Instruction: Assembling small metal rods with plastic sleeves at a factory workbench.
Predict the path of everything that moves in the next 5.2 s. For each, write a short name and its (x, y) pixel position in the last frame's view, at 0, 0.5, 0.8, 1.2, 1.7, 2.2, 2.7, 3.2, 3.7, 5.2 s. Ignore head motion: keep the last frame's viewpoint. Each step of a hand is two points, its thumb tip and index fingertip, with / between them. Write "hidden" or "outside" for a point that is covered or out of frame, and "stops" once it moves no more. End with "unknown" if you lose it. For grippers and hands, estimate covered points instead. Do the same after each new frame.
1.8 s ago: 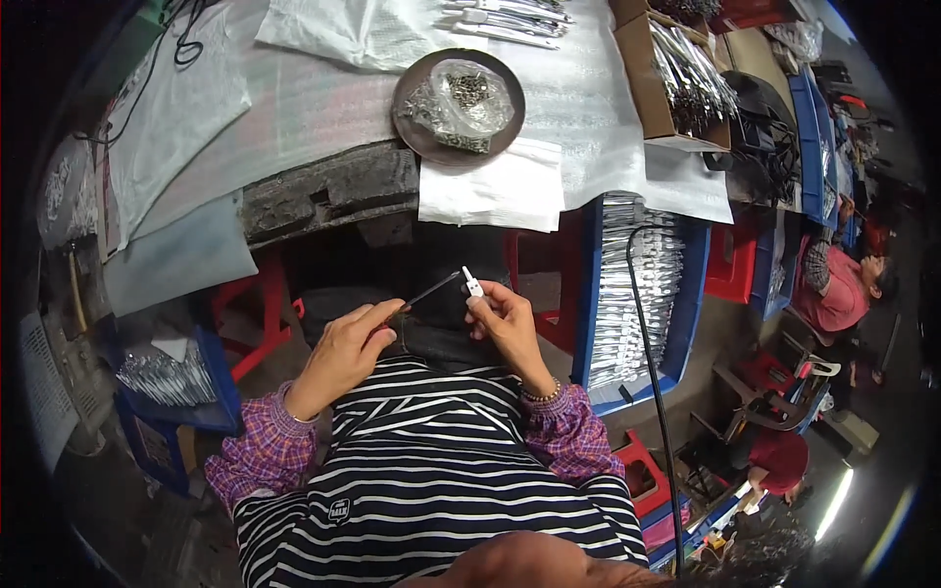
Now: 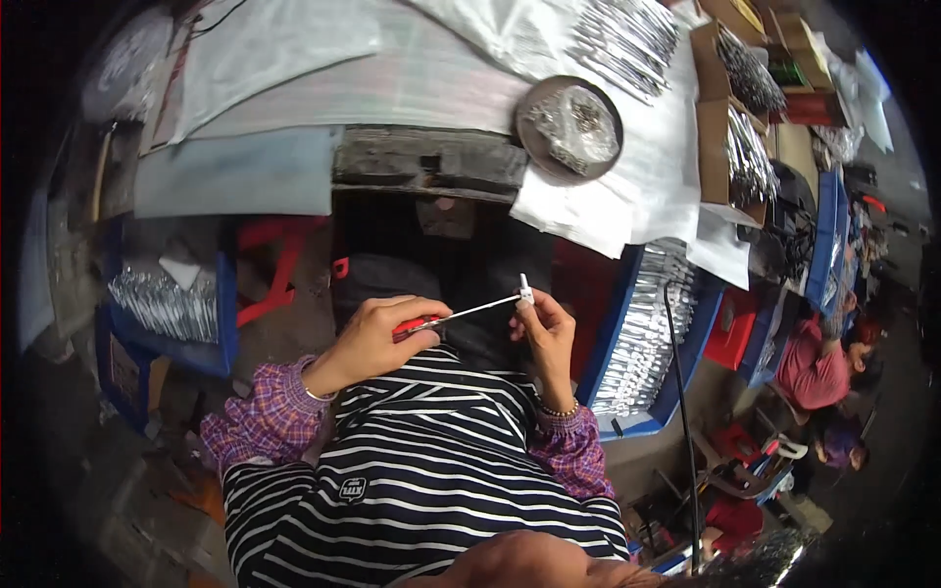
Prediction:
red-handled screwdriver: (448, 318) (433, 330) (435, 330) (438, 330) (433, 326) (440, 321) (440, 321) (442, 322) (439, 314) (445, 312)
metal drawing compass with white plastic top: (528, 303) (522, 305) (524, 307) (519, 311) (509, 306) (511, 306) (513, 306) (511, 308) (509, 304) (505, 301)

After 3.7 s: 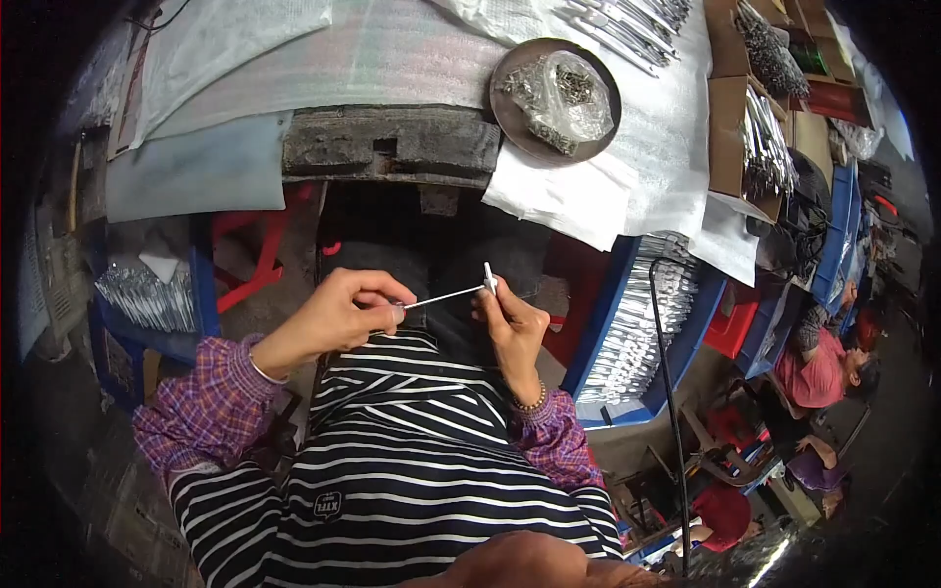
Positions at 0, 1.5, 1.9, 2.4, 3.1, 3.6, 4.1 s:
left hand: (396, 316)/(410, 304) (406, 311)/(412, 303) (406, 321)/(414, 299) (404, 337)/(420, 306) (402, 326)/(419, 300) (414, 318)/(425, 310) (405, 322)/(423, 300)

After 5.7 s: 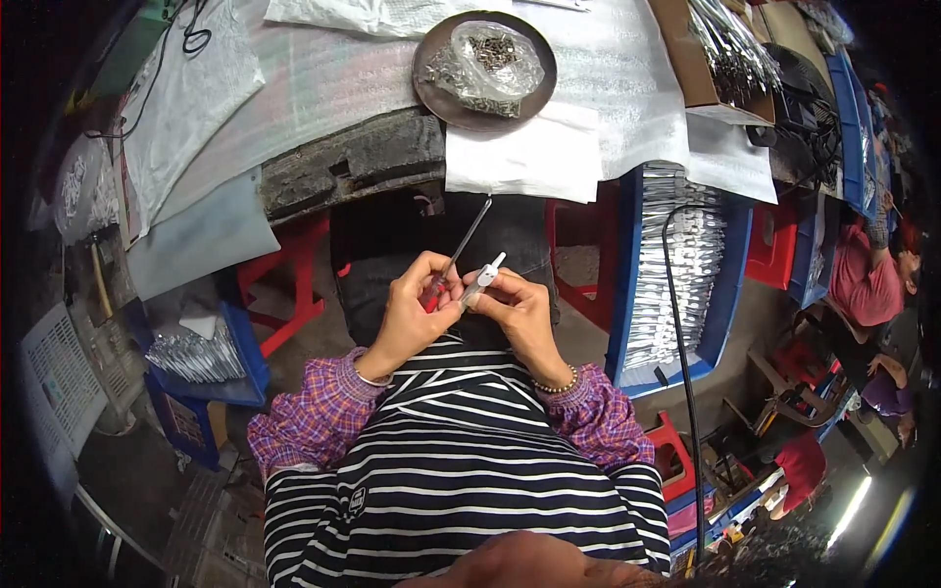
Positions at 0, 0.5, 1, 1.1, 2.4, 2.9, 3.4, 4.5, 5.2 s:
red-handled screwdriver: (454, 257) (460, 264) (448, 248) (450, 257) hidden (384, 239) (408, 261) (179, 296) (210, 277)
metal drawing compass with white plastic top: (478, 285) (480, 295) (482, 290) (493, 286) (468, 297) (465, 309) (460, 308) (657, 314) (655, 292)
small white tissue: (198, 326) (198, 326) (198, 326) (198, 326) (353, 305) (393, 283) (400, 298) (494, 134) (494, 134)
left hand: (463, 301)/(454, 280) (470, 309)/(461, 283) (454, 286)/(444, 268) (447, 286)/(437, 270) (343, 305)/(335, 285) (409, 273)/(397, 258) (414, 286)/(406, 268) (192, 292)/(185, 282) (230, 276)/(226, 266)
right hand: (472, 298)/(465, 280) (480, 290)/(467, 284) (478, 286)/(467, 286) (487, 284)/(476, 283) (460, 298)/(448, 291) (456, 306)/(443, 304) (454, 305)/(440, 304) (653, 309)/(648, 297) (663, 281)/(656, 283)

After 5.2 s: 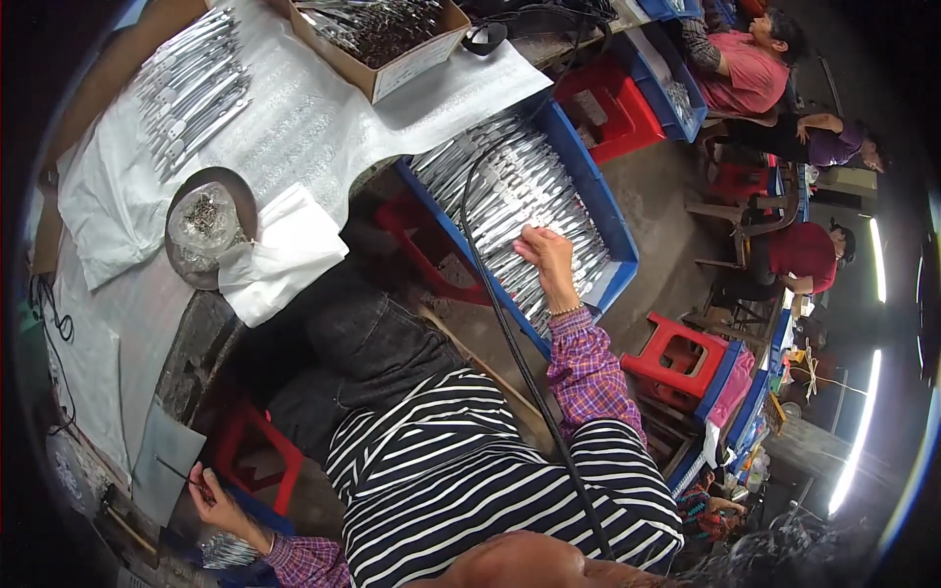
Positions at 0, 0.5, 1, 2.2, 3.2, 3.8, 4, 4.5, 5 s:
red-handled screwdriver: (191, 481) (206, 497) (126, 255) (272, 354) (332, 392) (337, 399) (337, 399) (338, 399) hidden
metal drawing compass with white plastic top: hidden hidden (195, 140) (296, 369) (397, 332) stops
left hand: (203, 471)/(196, 465) (206, 470)/(197, 464) (137, 282)/(133, 273) (258, 375)/(254, 366) (340, 418)/(330, 391) (338, 422)/(332, 398) stops
right hand: (527, 228)/(523, 234) (514, 228)/(507, 240) (457, 290)/(453, 295) (379, 333)/(370, 341) (387, 314)/(375, 334) (386, 317)/(375, 333) (384, 316)/(374, 333) (380, 329)/(371, 328) (378, 333)/(370, 329)

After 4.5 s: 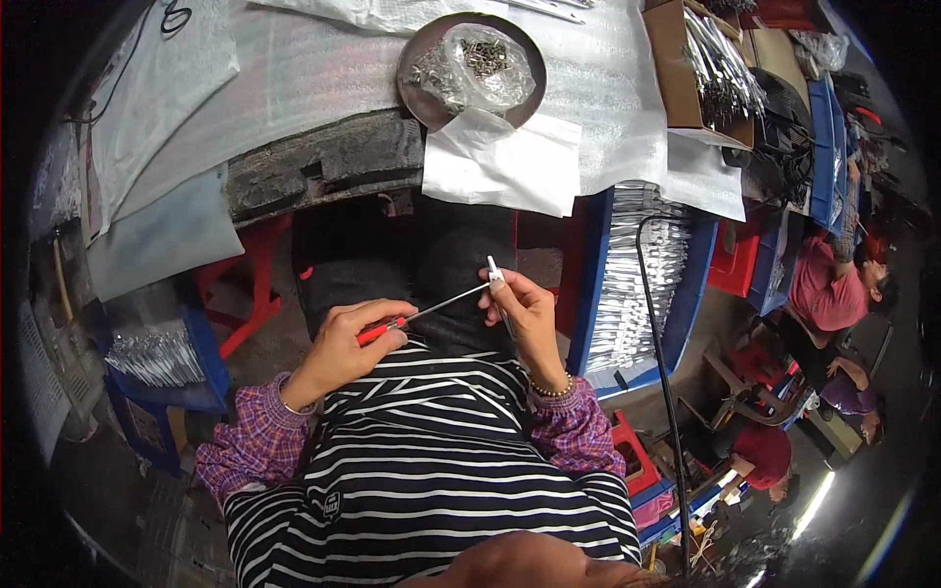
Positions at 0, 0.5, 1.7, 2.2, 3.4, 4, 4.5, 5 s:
metal drawing compass with white plastic top: (500, 293) (497, 292) (482, 286) stops
right hand: (494, 283)/(480, 274) (489, 285)/(479, 274) (475, 286)/(474, 277) stops

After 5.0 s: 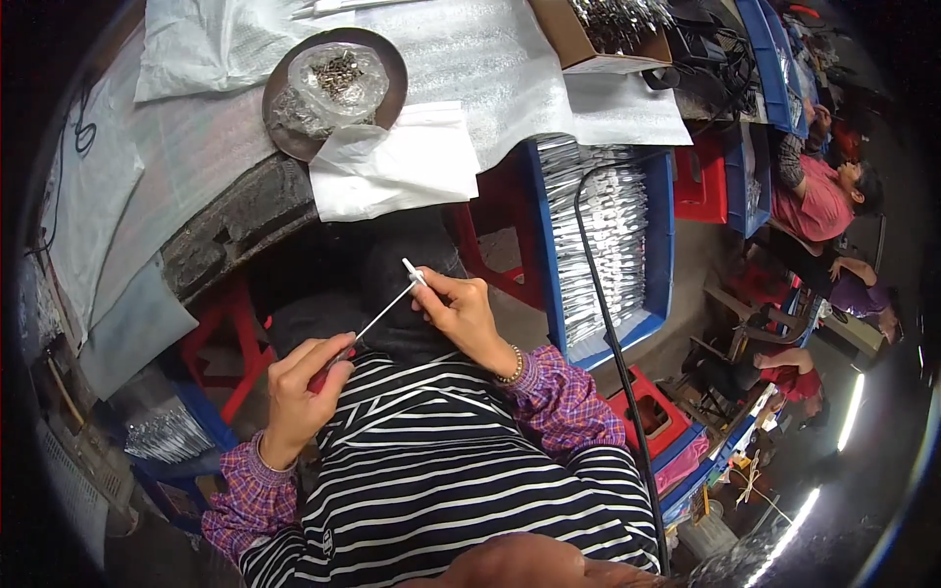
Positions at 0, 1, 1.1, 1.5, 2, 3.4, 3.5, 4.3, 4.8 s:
red-handled screwdriver: (357, 337) (357, 335) (355, 336) (355, 334) (356, 332) (389, 292) (389, 289) (362, 285) (353, 279)
metal drawing compass with white plastic top: (422, 285) (424, 285) (424, 286) (418, 286) (417, 283) (403, 310) (403, 307) (390, 322) (385, 319)
left hand: (344, 366)/(349, 339) (346, 362)/(350, 338) (345, 360)/(347, 334) (343, 344)/(359, 344) (344, 352)/(347, 333) (386, 332)/(378, 307) (386, 330)/(379, 305) (389, 338)/(373, 301) (368, 331)/(354, 296)
right hand: (417, 287)/(409, 274) (418, 288)/(414, 270) (418, 288)/(414, 269) (415, 288)/(411, 273) (412, 284)/(412, 280) (405, 310)/(396, 293) (401, 312)/(393, 293) (395, 327)/(378, 305) (377, 309)/(362, 305)

